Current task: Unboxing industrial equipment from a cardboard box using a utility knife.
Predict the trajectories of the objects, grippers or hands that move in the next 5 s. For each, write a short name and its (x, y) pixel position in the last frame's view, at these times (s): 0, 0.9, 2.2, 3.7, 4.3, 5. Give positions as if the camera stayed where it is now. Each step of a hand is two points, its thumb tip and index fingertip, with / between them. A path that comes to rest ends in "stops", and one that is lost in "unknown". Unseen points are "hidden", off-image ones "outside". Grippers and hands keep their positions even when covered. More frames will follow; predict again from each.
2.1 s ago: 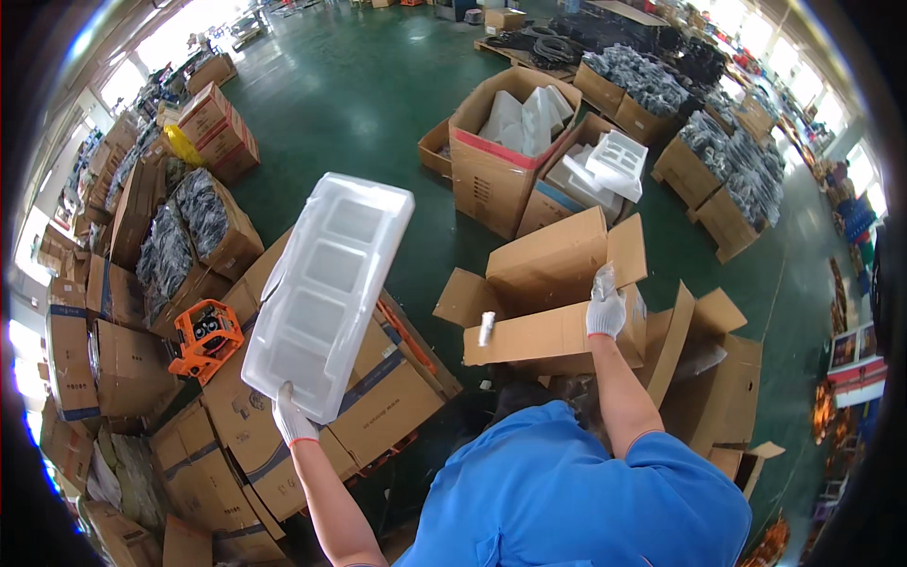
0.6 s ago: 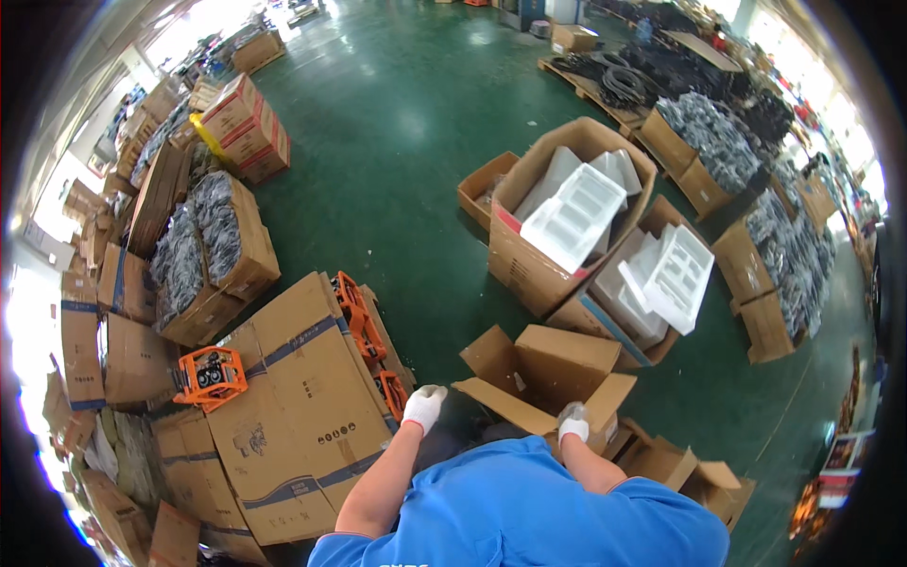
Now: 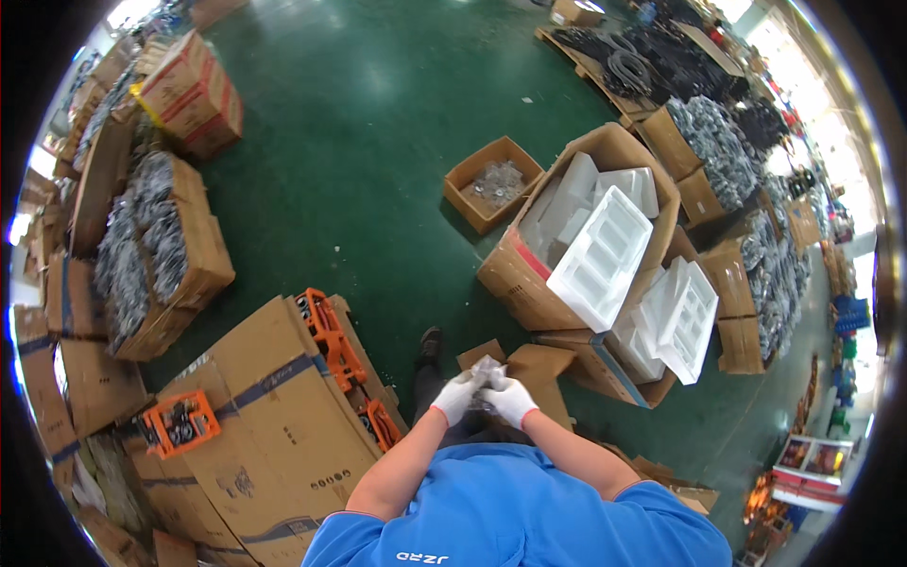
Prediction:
empty open cardboard carton: (530, 377) (530, 377) (516, 393) (548, 454) (511, 480) hidden
small cardboard box of bagged parts: (493, 184) (488, 177) (423, 256) stops
left hand: (480, 375)/(483, 373) (478, 226)/(472, 211) (403, 413)/(398, 409) outside outside outside
right hand: (480, 392)/(477, 391) (514, 265)/(526, 259) (481, 388)/(485, 365) (576, 508)/(575, 502) (506, 506)/(507, 501) outside

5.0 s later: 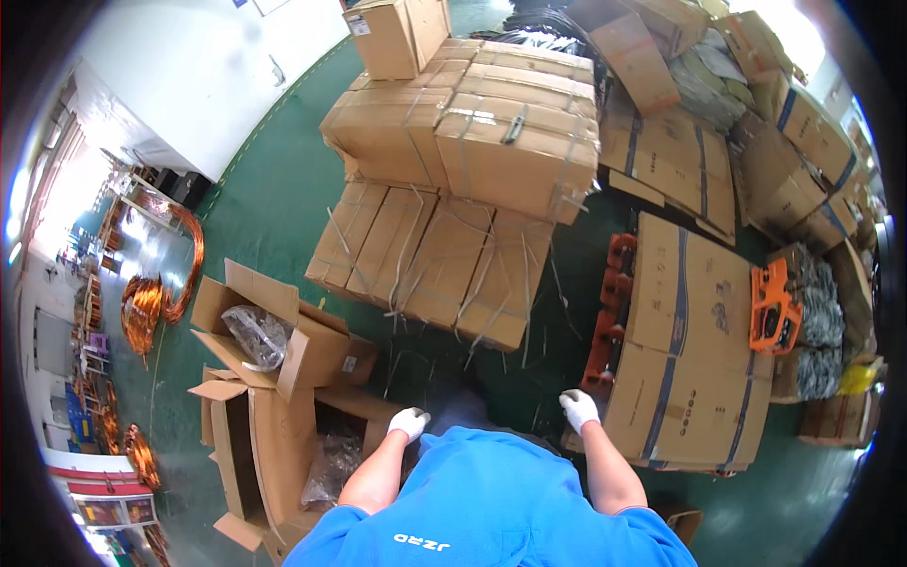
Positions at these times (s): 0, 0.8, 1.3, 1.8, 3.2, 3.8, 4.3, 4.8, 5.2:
utility knife: (513, 130) (513, 130) (519, 122) (472, 102) (476, 100) (475, 95) (581, 347) (585, 347) (547, 228)
cardboard equipment carton with pen squiggle: (400, 31) (400, 31) (400, 31) (400, 31) (393, 18) (344, 118) (406, 216) (461, 238) (459, 237)
gray plastic packing strap: hidden hidden hidden outside (395, 5) (352, 133) (451, 191) (524, 239) (524, 245)
gray plastic packing strap: hidden hidden hidden outside outside (358, 26) (325, 170) (402, 189) (397, 191)
left hand: (428, 415)/(422, 414) (389, 363)/(390, 365) (356, 381)/(355, 387) (344, 157)/(342, 155) (386, 5)/(369, 11) (316, 137)/(296, 145) (450, 213)/(449, 223) (523, 254)/(525, 260) (519, 264)/(522, 272)
right hand: (561, 397)/(562, 392) (513, 195)/(526, 189) (512, 141)/(533, 140) (480, 132)/(490, 130) (475, 136)/(490, 129) (473, 125)/(487, 124) (554, 360)/(566, 358) (569, 369)/(577, 367) (560, 263)/(563, 250)

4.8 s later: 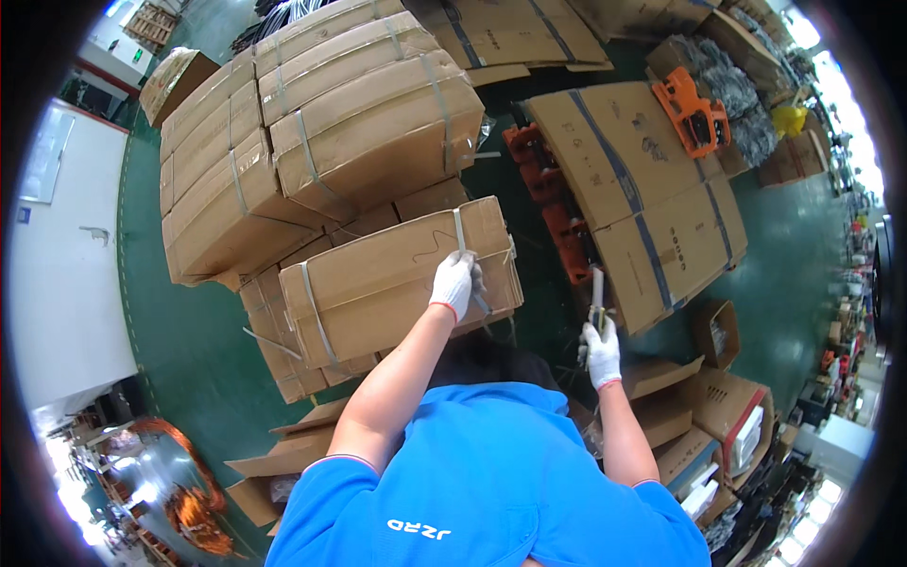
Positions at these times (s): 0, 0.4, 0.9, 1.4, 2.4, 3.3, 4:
utility knife: (597, 306) (508, 244) (493, 239) (502, 239) (502, 241) (342, 296) (367, 292)
gray plastic packing strap: (461, 238) (465, 244) (465, 241) (466, 243) (494, 274) hidden hidden
left hand: (471, 254)/(477, 257) (475, 266)/(482, 269) (477, 265)/(475, 272) (479, 272)/(479, 279) (502, 290)/(501, 293) (329, 309)/(331, 313) (335, 332)/(334, 332)
right hand: (588, 324)/(591, 314) (527, 252)/(518, 232) (512, 238)/(501, 233) (524, 239)/(506, 231) (525, 247)/(511, 235) (363, 293)/(352, 276) (391, 297)/(382, 282)

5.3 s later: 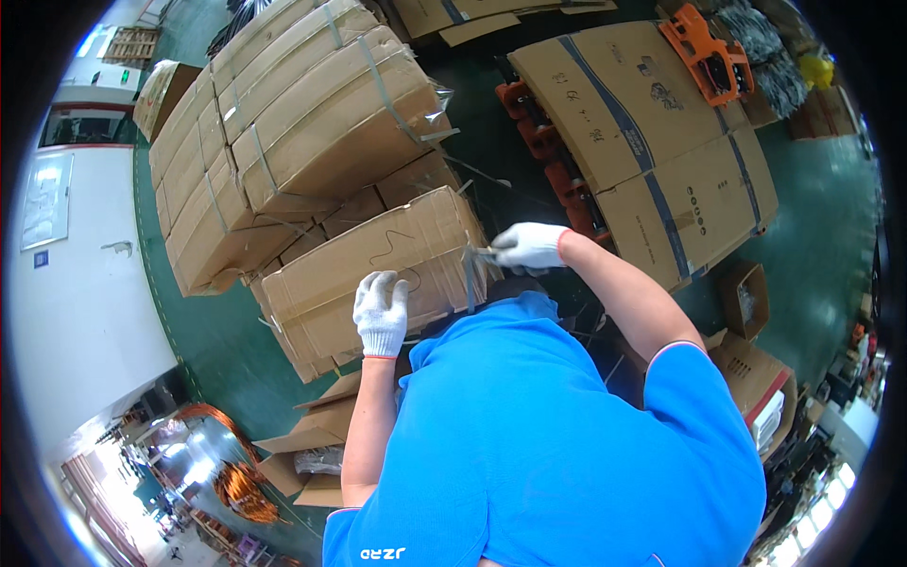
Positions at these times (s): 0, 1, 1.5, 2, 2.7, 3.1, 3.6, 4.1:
utility knife: (489, 254) (305, 361) (276, 322) (285, 329) (293, 327) (262, 368) (308, 313) (320, 263)
left hand: (402, 284)/(392, 276) (289, 356)/(301, 347) (275, 331)/(274, 317) (281, 339)/(287, 324) (292, 339)/(298, 325) (260, 372)/(267, 369) (284, 322)/(287, 317) (312, 328)/(299, 338)
right hand: (500, 263)/(506, 271) (335, 355)/(342, 349) (381, 296)/(383, 287) (378, 292)/(380, 283) (364, 302)/(367, 294) (350, 321)/(350, 311) (322, 322)/(321, 320) (322, 275)/(327, 276)

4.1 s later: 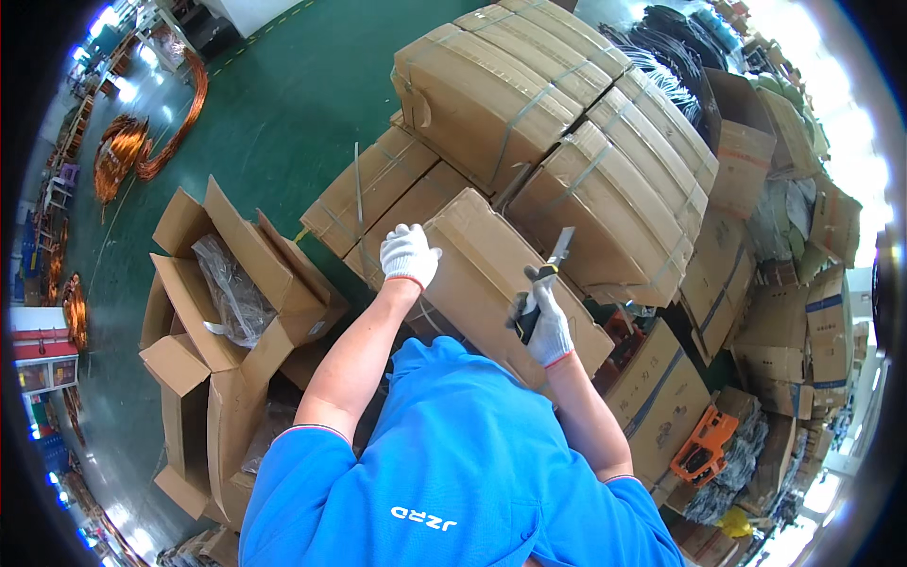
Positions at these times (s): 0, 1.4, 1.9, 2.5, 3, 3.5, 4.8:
utility knife: (547, 274) (467, 241) (467, 247) (471, 250) (453, 233) (467, 218) (569, 354)
cardboard equipment carton with pen squiggle: (499, 291) (499, 291) (499, 291) (499, 291) (499, 291) (492, 297) (498, 322)
left hand: (439, 252)/(416, 234) (436, 236)/(428, 236) (436, 235)/(430, 237) (436, 237)/(430, 237) (438, 235)/(432, 238) (438, 240)/(426, 238) (443, 335)/(426, 327)
right hand: (541, 281)/(526, 276) (477, 251)/(479, 238) (477, 258)/(481, 247) (479, 261)/(483, 248) (463, 243)/(469, 233) (458, 238)/(480, 231) (576, 364)/(587, 353)

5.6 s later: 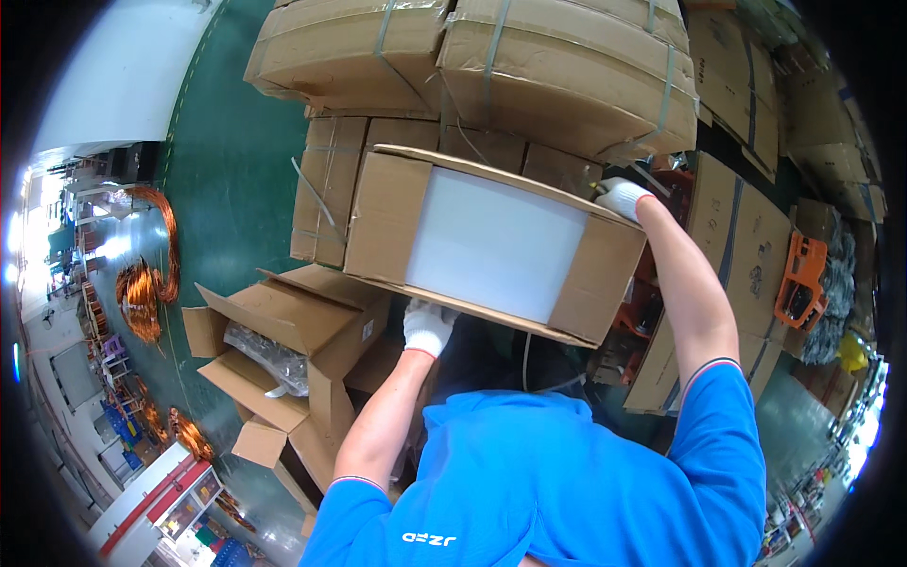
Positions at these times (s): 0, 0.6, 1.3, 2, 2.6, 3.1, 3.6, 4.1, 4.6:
utility knife: (601, 187) (563, 247) (641, 286) (614, 265) (640, 257) (741, 341) (695, 431) (600, 507) (592, 537)
white foam packing tray: (493, 245) (493, 245) (493, 245) (495, 240) (491, 244) (523, 286) (597, 328) (715, 447) (597, 564)
left hand: (452, 307)/(439, 296) (412, 254)/(406, 207) (345, 220)/(350, 212) (399, 207)/(375, 191) (386, 202)/(376, 190) (338, 260)/(330, 219) (395, 268)/(388, 204) (620, 319)/(655, 249) (659, 447)/(700, 443)
right hand: (599, 200)/(599, 196) (561, 261)/(587, 238) (633, 290)/(638, 281) (604, 268)/(629, 249) (621, 261)/(623, 251) (750, 341)/(717, 299) (683, 429)/(670, 420) (628, 516)/(625, 509) (587, 559)/(586, 552)

